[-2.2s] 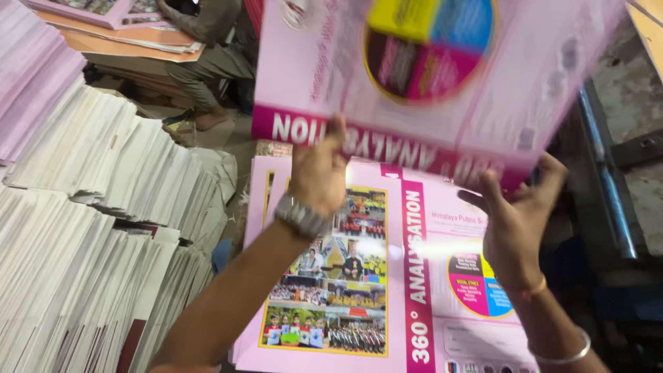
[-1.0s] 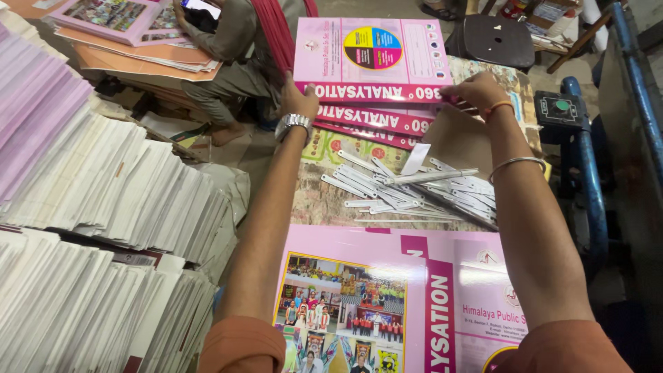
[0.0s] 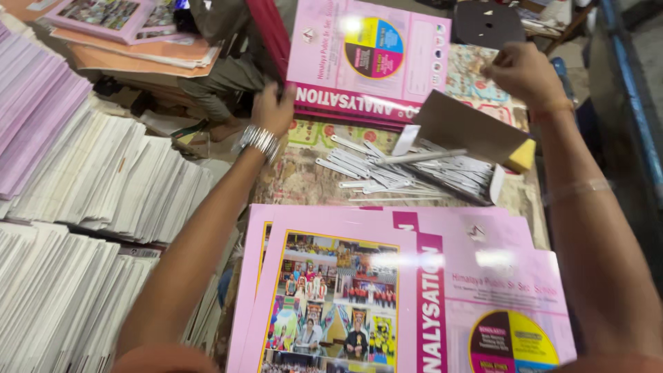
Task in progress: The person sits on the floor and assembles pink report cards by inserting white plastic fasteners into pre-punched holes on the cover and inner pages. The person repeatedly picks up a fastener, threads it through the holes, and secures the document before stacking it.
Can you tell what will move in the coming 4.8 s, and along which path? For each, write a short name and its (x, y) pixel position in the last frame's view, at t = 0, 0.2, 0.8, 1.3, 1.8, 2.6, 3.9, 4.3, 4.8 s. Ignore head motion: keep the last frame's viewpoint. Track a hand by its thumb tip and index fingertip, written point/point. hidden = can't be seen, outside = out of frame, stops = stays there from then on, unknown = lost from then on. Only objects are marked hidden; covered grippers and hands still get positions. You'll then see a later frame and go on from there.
open pink report card cover: (414, 311) (414, 311) (400, 313) (407, 307) (407, 291) stops
stack of unfolded pink covers: (399, 303) (399, 303) (396, 311) (404, 309) (407, 295) (407, 323) hidden hidden hidden
white pen-like rod: (422, 156) (422, 156) (422, 156) (422, 156) (422, 156) (422, 156) (422, 156) (418, 147) (385, 165)
left hand: (296, 86)/(275, 81) (271, 197)/(251, 177) (250, 287)/(251, 260) (257, 240)/(249, 230) (268, 208)/(267, 206) (310, 239)/(303, 213) (398, 200)/(388, 192) (396, 199)/(385, 188) (387, 180)/(370, 150)
right hand: (483, 74)/(495, 71) (514, 215)/(534, 185) (501, 295)/(525, 265) (517, 296)/(538, 271) (565, 306)/(543, 276) (541, 273)/(555, 244) (421, 160)/(422, 151) (433, 155)/(428, 144) (418, 175)/(403, 163)

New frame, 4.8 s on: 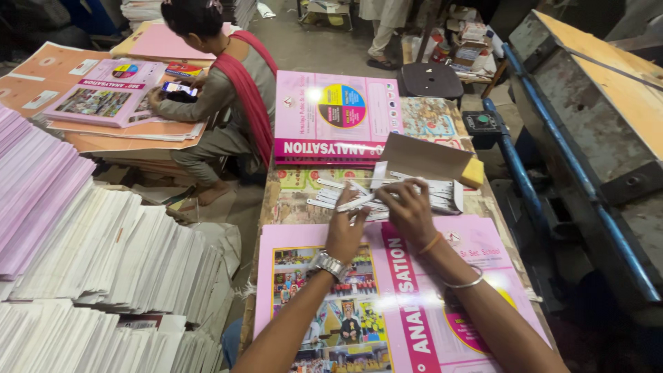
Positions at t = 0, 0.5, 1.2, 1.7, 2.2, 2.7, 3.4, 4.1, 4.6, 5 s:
white pen-like rod: (365, 198) (328, 195) (336, 193) (326, 194) (321, 195) (308, 187) (328, 198) (329, 198) (324, 199) (305, 200)
left hand: (368, 209)/(350, 188) (317, 193)/(318, 193) (334, 195)/(328, 193) (334, 194)/(333, 192) (326, 193)/(328, 192) (321, 189)/(319, 190) (351, 207)/(341, 211) (344, 211)/(345, 199) (336, 211)/(343, 200) (324, 204)/(327, 192)
right hand: (392, 201)/(378, 192) (384, 203)/(386, 189) (372, 209)/(373, 203) (363, 219)/(365, 205) (367, 225)/(365, 214) (385, 209)/(378, 196) (377, 208)/(376, 201) (385, 213)/(374, 206) (392, 219)/(381, 213) (376, 208)/(372, 202)

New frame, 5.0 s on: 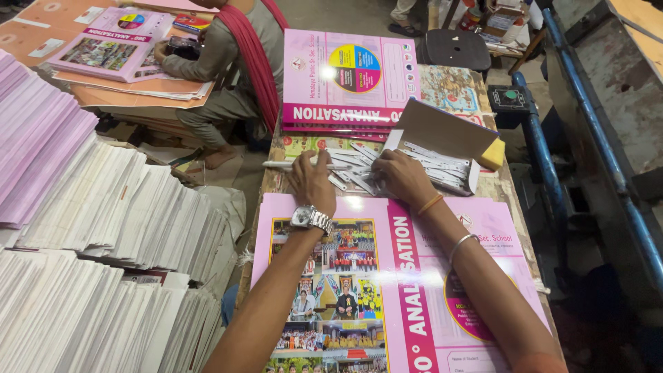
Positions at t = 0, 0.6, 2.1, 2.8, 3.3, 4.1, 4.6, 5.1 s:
white pen-like rod: (306, 166) (318, 175) stops
left hand: (325, 171)/(329, 158) (341, 179)/(343, 175) (375, 202)/(364, 193) (368, 194)/(359, 191) (361, 191)/(356, 181) (379, 210)/(364, 198) (372, 185)/(371, 171) (356, 171)/(356, 162)
right hand: (379, 178)/(376, 172) (395, 190)/(396, 191) (402, 194)/(403, 187) (404, 179)/(399, 173) (404, 185)/(406, 182) (408, 184)/(409, 183) (418, 176)/(420, 174) (422, 186)/(429, 183)

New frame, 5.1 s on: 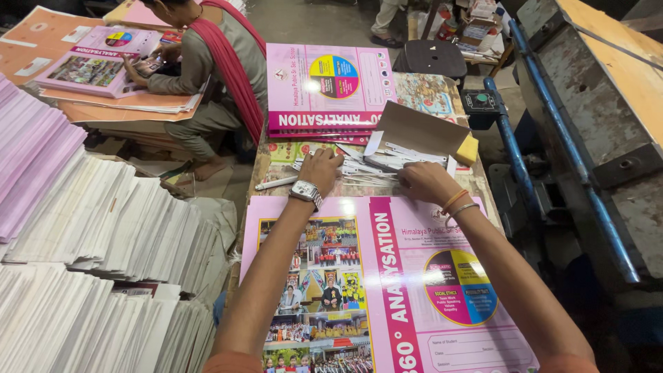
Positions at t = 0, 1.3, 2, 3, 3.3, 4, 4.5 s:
open pink report card cover: (385, 285) (385, 285) (386, 286) (390, 267) (392, 268) stops
thin white fastener strip: (385, 180) (436, 327) (419, 354) (397, 263) (408, 263) (400, 253) (392, 255)
left hand: (340, 176)/(339, 167) (368, 213)/(359, 191) (374, 204)/(364, 191) (392, 176)/(383, 163) (394, 179)/(384, 165) (396, 181)/(387, 165) (402, 182)/(391, 167)
right hand: (403, 187)/(409, 184) (436, 330)/(434, 301) (433, 370)/(426, 352) (448, 292)/(421, 267) (460, 290)/(434, 264) (452, 279)/(419, 243) (419, 284)/(394, 251)

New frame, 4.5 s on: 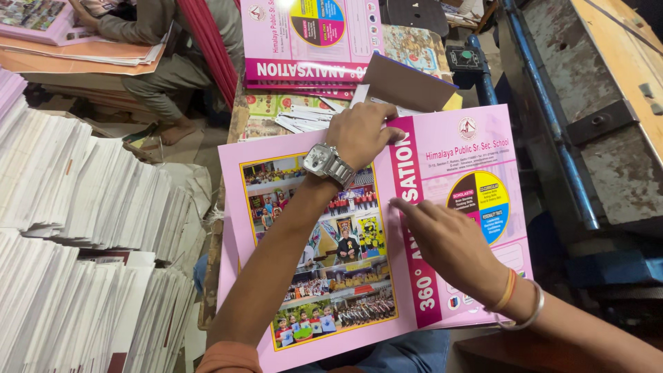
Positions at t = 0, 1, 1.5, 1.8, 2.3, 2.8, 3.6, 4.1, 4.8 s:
open pink report card cover: (387, 228) (385, 232) (385, 231) (384, 231) (381, 229) (393, 196) (426, 234) (395, 255) (394, 245)
thin white fastener strip: (395, 203) (401, 219) (405, 222) (398, 225) (384, 215) hidden hidden (393, 232) (398, 224)
left hand: (403, 134)/(391, 120) (400, 137)/(389, 124) (397, 137)/(384, 121) (398, 135)/(385, 119) (402, 133)/(388, 115) (389, 85)/(384, 79) (410, 84)/(402, 76) (381, 219)/(370, 195) (393, 210)/(387, 205)
right hand: (420, 229)/(397, 198) (403, 245)/(407, 232) (406, 255)/(410, 240) (399, 257)/(423, 231) (381, 286)/(378, 232) (408, 322)/(399, 249) (488, 299)/(491, 278) (482, 329)/(485, 331) (416, 270)/(400, 260)

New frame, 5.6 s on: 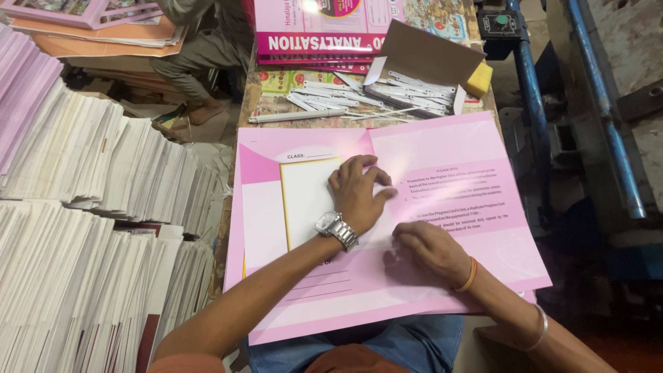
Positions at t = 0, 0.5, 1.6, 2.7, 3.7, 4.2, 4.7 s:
thin white fastener strip: (395, 211) (395, 214) (400, 218) (400, 218) (406, 216) (408, 222) (404, 221)
white fastener bar with holes: hidden hidden (369, 90) (374, 167) (380, 171) (404, 205) (396, 198)
left hand: (391, 190)/(385, 182) (388, 197)/(396, 174) (394, 185)/(392, 183) (376, 165)/(375, 160) (377, 165)/(368, 145) (403, 199)/(400, 173) (396, 193)/(388, 176)
right hand: (399, 236)/(392, 230) (405, 218)/(400, 215) (372, 98)/(376, 97) (385, 176)/(387, 175) (400, 184)/(412, 178) (413, 187)/(417, 184) (404, 202)/(408, 188)

